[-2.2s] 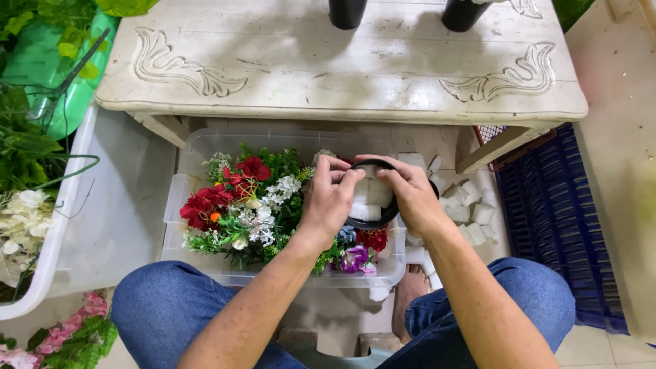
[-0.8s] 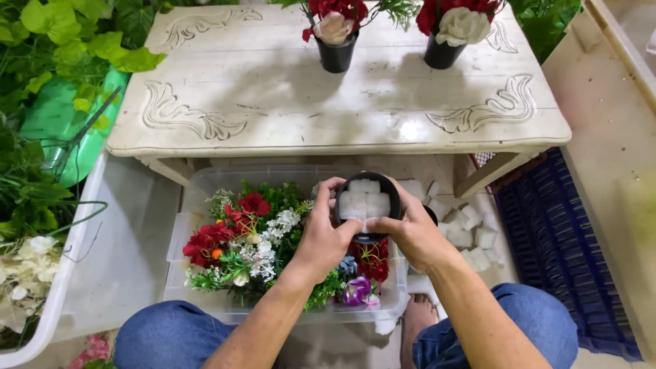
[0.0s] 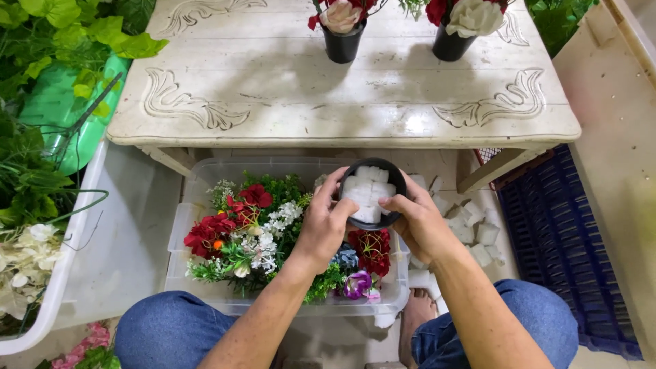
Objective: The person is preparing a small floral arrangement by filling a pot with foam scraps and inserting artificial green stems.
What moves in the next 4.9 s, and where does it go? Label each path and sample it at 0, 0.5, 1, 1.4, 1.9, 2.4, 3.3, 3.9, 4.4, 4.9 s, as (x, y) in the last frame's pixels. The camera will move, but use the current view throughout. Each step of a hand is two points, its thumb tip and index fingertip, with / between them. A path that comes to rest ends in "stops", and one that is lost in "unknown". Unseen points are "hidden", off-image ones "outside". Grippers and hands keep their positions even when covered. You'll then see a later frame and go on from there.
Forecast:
black plastic pot filled with white foam: (371, 194) (371, 188) (366, 206) (364, 210) (370, 215) (365, 218) (367, 202) (364, 189) stops
left hand: (356, 200)/(353, 170) (356, 188)/(345, 178) (347, 192)/(346, 184) (348, 193)/(349, 187) (358, 200)/(359, 185) (349, 200)/(362, 188) (365, 191)/(370, 179) (362, 201)/(364, 172) (353, 207)/(359, 165) (351, 205)/(350, 169)
right hand: (382, 200)/(378, 168) (375, 190)/(379, 168) (372, 198)/(371, 179) (366, 205)/(368, 184) (373, 198)/(369, 176) (381, 204)/(376, 204) (384, 190)/(378, 189) (391, 189)/(385, 159) (386, 191)/(381, 172) (381, 193)/(378, 173)

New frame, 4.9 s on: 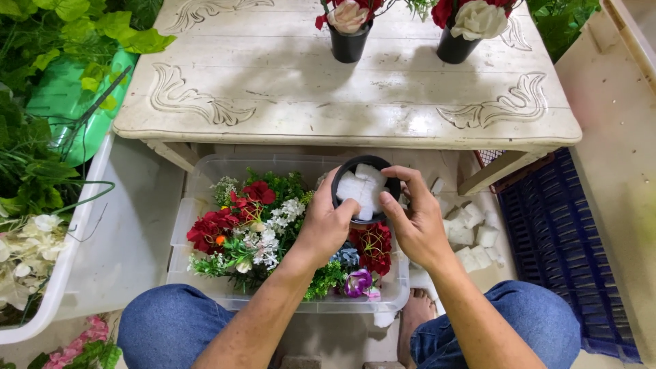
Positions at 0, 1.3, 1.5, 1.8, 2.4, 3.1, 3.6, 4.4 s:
black plastic pot filled with white foam: (365, 190) (358, 202) (366, 197) (363, 198) (362, 196) (354, 201) (348, 207) (346, 217)
left hand: (355, 205)/(354, 168) (339, 168)/(348, 184) (346, 180)/(355, 177) (339, 186)/(351, 183) (341, 192)/(350, 182) (350, 190)/(347, 183) (358, 193)/(342, 187) (351, 195)/(341, 191)
right hand: (385, 193)/(382, 172) (355, 235)/(371, 191) (355, 231)/(379, 198) (352, 231)/(377, 205) (354, 226)/(378, 193) (356, 225)/(366, 192) (351, 229)/(363, 201) (354, 234)/(356, 210)

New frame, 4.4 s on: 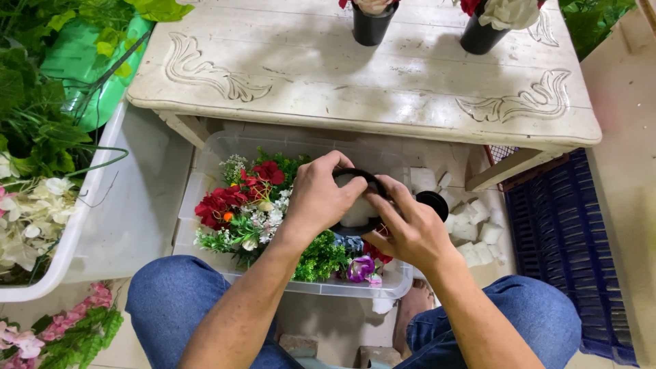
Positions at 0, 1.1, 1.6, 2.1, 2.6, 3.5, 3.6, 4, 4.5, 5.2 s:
black plastic pot filled with white foam: (358, 202) (372, 178) (379, 180) (382, 183) (374, 189) (371, 188) (373, 188) (375, 181) (369, 185) (373, 187)
left hand: (364, 180)/(355, 176) (357, 173)/(364, 156) (362, 170)/(371, 149) (363, 165)/(375, 154) (358, 171)/(368, 162) (345, 176)/(360, 165) (350, 174)/(363, 167) (362, 175)/(365, 166) (364, 177)/(356, 167) (369, 177)/(365, 171)
right hand: (365, 219)/(369, 195) (365, 208)/(395, 177) (373, 209)/(397, 172) (369, 215)/(399, 169) (371, 217)/(390, 174) (366, 216)/(389, 178) (366, 215)/(388, 178) (368, 211)/(393, 185) (370, 215)/(389, 197) (369, 216)/(390, 180)

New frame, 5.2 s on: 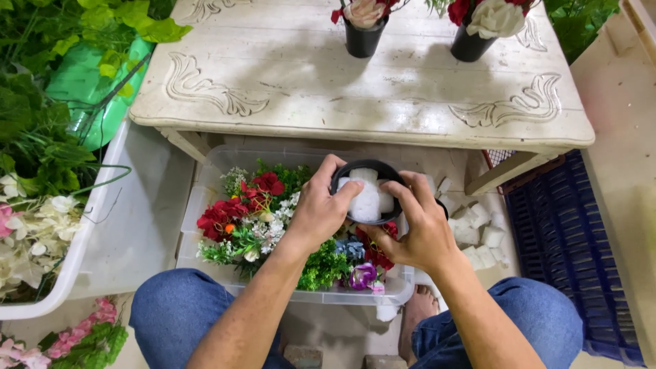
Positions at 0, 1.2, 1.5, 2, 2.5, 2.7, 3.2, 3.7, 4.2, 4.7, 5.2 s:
black plastic pot filled with white foam: (367, 192) (374, 166) (344, 155) (287, 147) (283, 145) (284, 145) (286, 146) (282, 145) (270, 148) (267, 149) (328, 185)
branching green artificial stem: hidden hidden hidden hidden (306, 238) (317, 224) (310, 221) (303, 234) (286, 241) (337, 184) (438, 86)
left hand: (363, 182)/(359, 176) (351, 174)/(351, 160) (373, 190)/(321, 137) (312, 175)/(273, 132) (306, 180)/(268, 131) (305, 177)/(269, 129) (310, 180)/(276, 132) (305, 181)/(271, 133) (296, 181)/(261, 131) (287, 197)/(253, 120) (334, 229)/(330, 150)
right hand: (364, 220)/(383, 185) (383, 200)/(424, 139) (390, 171)/(375, 142) (317, 242)/(312, 219) (332, 236)/(333, 226) (348, 217)/(349, 208) (359, 197)/(352, 175) (294, 260)/(281, 231) (311, 225)/(312, 219) (453, 183)/(424, 197) (398, 190)/(405, 153)

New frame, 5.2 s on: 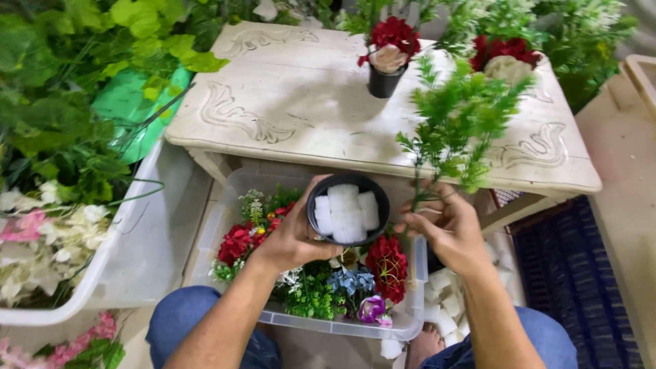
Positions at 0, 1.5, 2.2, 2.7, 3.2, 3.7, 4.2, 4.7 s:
black plastic pot filled with white foam: (347, 209) (386, 250) (388, 249) (386, 247) (386, 247) (385, 246) (383, 244) (380, 241)
branching green artificial stem: (453, 128) (449, 123) (471, 123) (450, 126) (445, 128) (435, 128) (423, 135) (420, 142)
left hand: (351, 250)/(351, 177) (392, 295)/(392, 230) (398, 285)/(399, 247) (397, 284)/(395, 250) (395, 280)/(397, 248) (394, 279)/(393, 245) (394, 273)/(393, 242) (390, 271)/(388, 237)
right hand: (409, 218)/(417, 184) (408, 199)/(410, 183) (420, 182)/(415, 182) (402, 191)/(395, 186) (399, 192)/(394, 185) (394, 193)/(389, 192) (388, 200)/(388, 200) (382, 203)/(384, 205)

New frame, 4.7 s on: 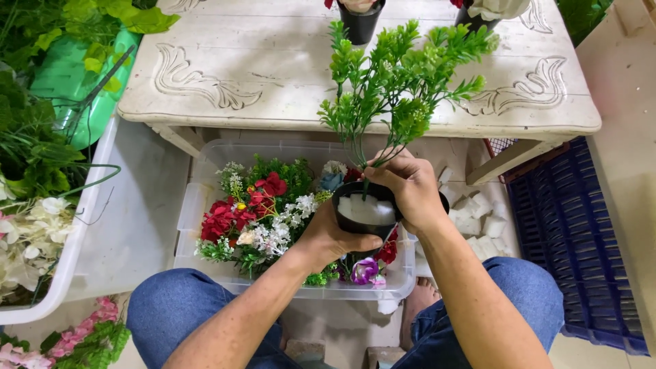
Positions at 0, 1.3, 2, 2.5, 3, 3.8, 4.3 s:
black plastic pot filled with white foam: (367, 211) (366, 210) (367, 210) (365, 204) (304, 165) (246, 157) (234, 155)
branching green artificial stem: (395, 94) (383, 102) (390, 99) (388, 92) (288, 59) (194, 66) (175, 62)
left hand: (378, 242)/(376, 206) (378, 236)/(371, 196) (379, 239)/(375, 202) (390, 236)/(381, 189) (330, 194)/(316, 156) (278, 185)/(259, 150) (268, 181)/(247, 145)
right hand: (366, 170)/(367, 172) (365, 176)/(363, 177) (365, 175)/(370, 175) (365, 168)/(366, 165) (334, 202)/(332, 187) (310, 215)/(299, 192) (280, 262)/(286, 252)

